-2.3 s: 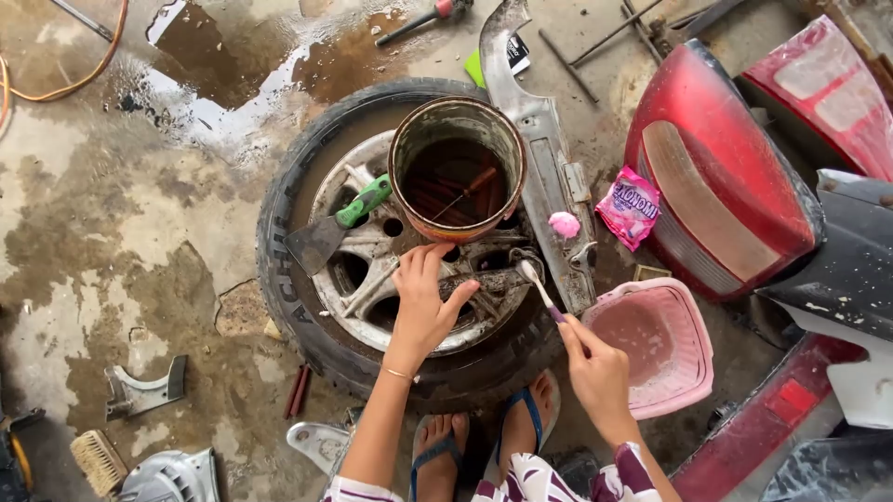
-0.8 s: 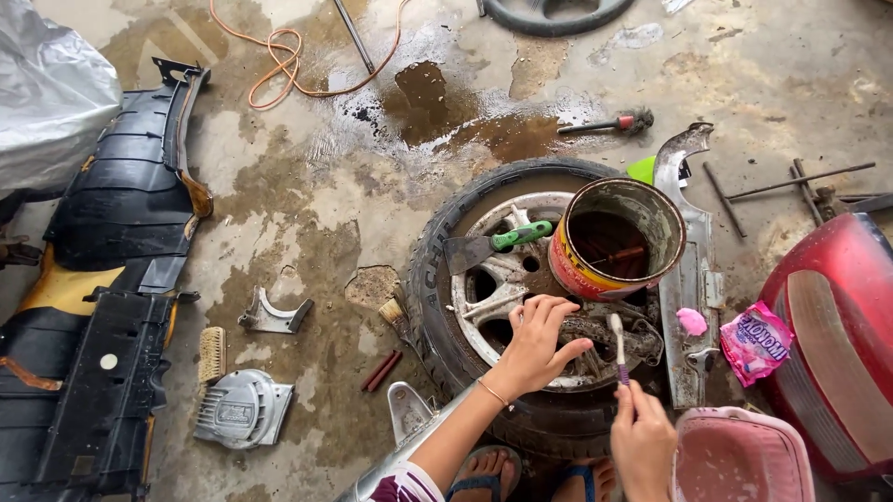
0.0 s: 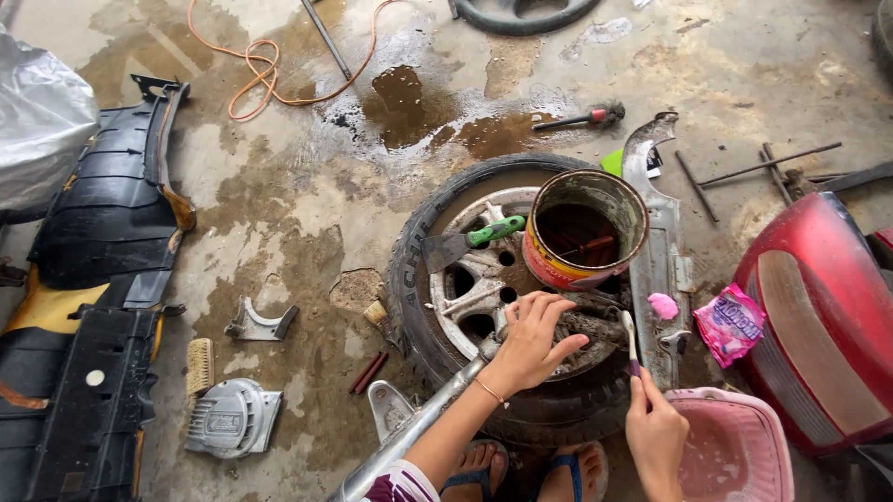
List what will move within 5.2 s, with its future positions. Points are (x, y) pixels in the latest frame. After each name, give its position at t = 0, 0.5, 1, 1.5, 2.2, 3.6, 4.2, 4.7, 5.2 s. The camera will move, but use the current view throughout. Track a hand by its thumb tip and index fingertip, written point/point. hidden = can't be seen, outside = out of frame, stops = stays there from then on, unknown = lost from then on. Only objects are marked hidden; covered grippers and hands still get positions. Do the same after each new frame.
white and purple toothbrush: (635, 365) (651, 362) (642, 315) (656, 317) (667, 322) (658, 357) (651, 353) (720, 386) (835, 441)
left hand: (582, 339)/(572, 307) (582, 330)/(572, 301) (577, 326)/(563, 294) (556, 323)/(559, 302) (556, 322)/(560, 310) unknown
right hand: (637, 383)/(641, 370) (653, 379)/(653, 371) (650, 317)/(653, 317) (670, 321)/(668, 316) (675, 325)/(677, 321) (665, 373)/(666, 361) (661, 367)/(661, 355) unknown

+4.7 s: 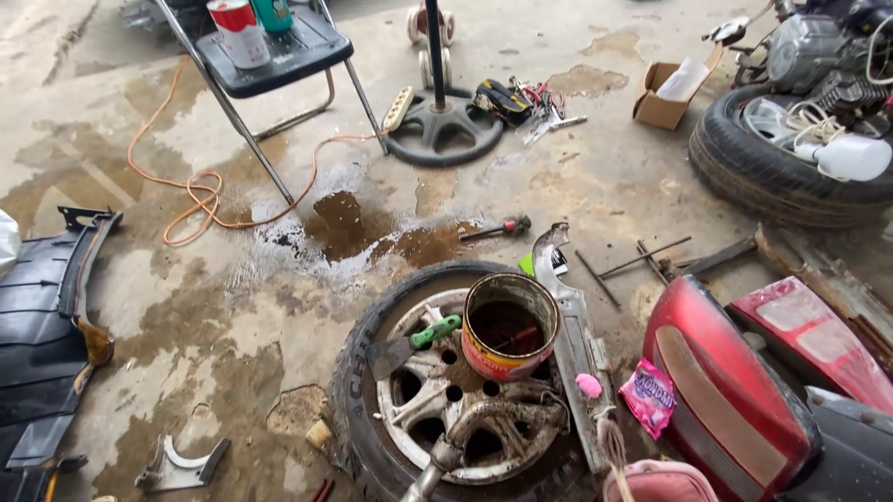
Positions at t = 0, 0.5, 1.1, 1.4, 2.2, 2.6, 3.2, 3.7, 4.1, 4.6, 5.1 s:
white and purple toothbrush: (647, 457) (735, 490) outside outside outside outside outside outside outside outside outside

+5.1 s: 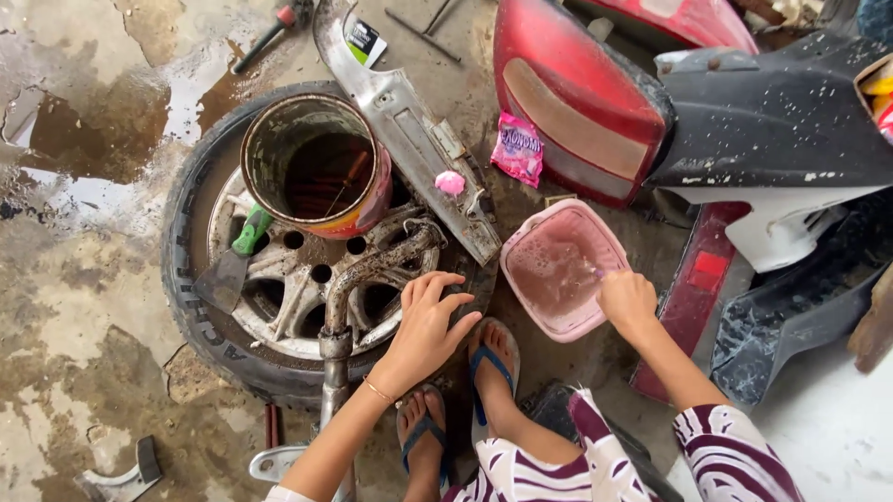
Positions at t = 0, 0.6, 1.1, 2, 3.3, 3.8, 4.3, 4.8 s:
white and purple toothbrush: (603, 276) (572, 286) (557, 278) (589, 272) (448, 271) stops
left hand: (479, 313)/(471, 301) (478, 306)/(470, 296) (469, 307)/(463, 297) (457, 311)/(451, 301) (374, 267)/(378, 260) (375, 263)/(377, 258) (376, 262)/(360, 244) (376, 262)/(362, 244)
right hand: (602, 293)/(608, 300) (583, 295)/(589, 299) (566, 279)/(574, 284) (588, 285)/(596, 292) (464, 283)/(454, 266) (461, 292)/(451, 275) stops

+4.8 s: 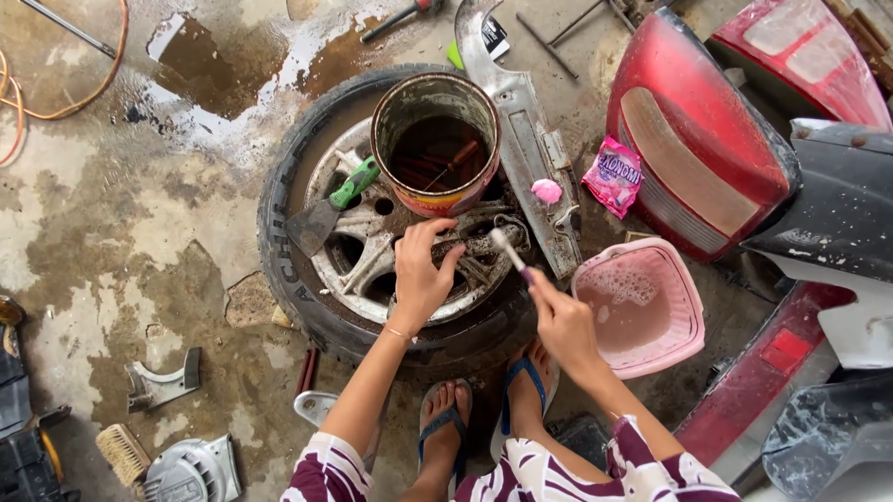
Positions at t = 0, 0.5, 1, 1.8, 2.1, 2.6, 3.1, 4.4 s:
white and purple toothbrush: (525, 272) (528, 266) (555, 257) (543, 219) (544, 227) (549, 231) (548, 233) (540, 233)
left hand: (462, 247)/(456, 226) (463, 248)/(455, 230) (464, 249)/(455, 231) (464, 248)/(460, 242) (465, 247)/(460, 243) (464, 248)/(458, 243) (464, 249)/(459, 244) (464, 251)/(441, 223)
right hand: (530, 299)/(526, 278) (530, 290)/(526, 270) (559, 268)/(556, 253) (564, 226)/(553, 222) (562, 222)/(554, 217) (565, 233)/(561, 225) (563, 237)/(558, 230) (556, 240)/(553, 233)

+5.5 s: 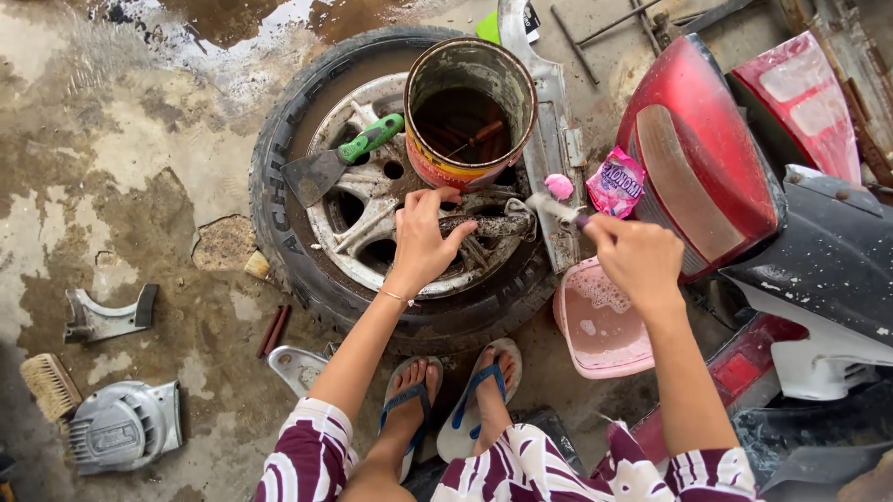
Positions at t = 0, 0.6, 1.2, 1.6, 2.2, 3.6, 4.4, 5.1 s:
white and purple toothbrush: (579, 219) (559, 216) (544, 222) (555, 211) (559, 224) (566, 222) (551, 193) (557, 190)
right hand: (582, 233)/(580, 227) (572, 228)/(569, 222) (557, 230)/(553, 222) (565, 224)/(567, 219) (566, 229)/(565, 224) (576, 222)/(570, 222) (551, 192)/(561, 188) (558, 196)/(562, 187)

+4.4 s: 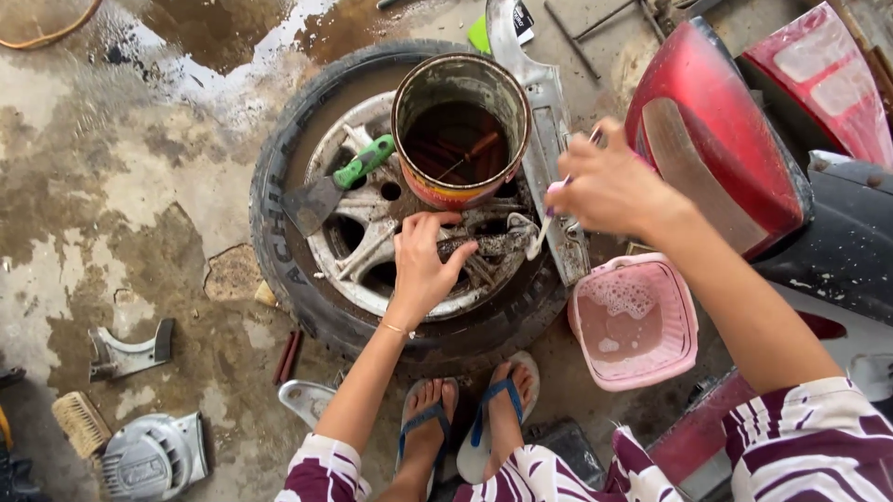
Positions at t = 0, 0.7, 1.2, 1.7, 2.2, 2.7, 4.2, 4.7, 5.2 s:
white and purple toothbrush: (553, 209) (559, 205) (554, 247) (561, 258) (563, 305) (531, 285) (537, 207) (540, 191) (527, 215)
right hand: (552, 209)/(563, 203) (561, 211)/(564, 202) (567, 250)/(566, 246) (576, 261)/(576, 257) (572, 324)/(569, 305) (535, 304)/(533, 280) (535, 216)/(554, 199) (540, 182)/(559, 168) (529, 211)/(544, 194)

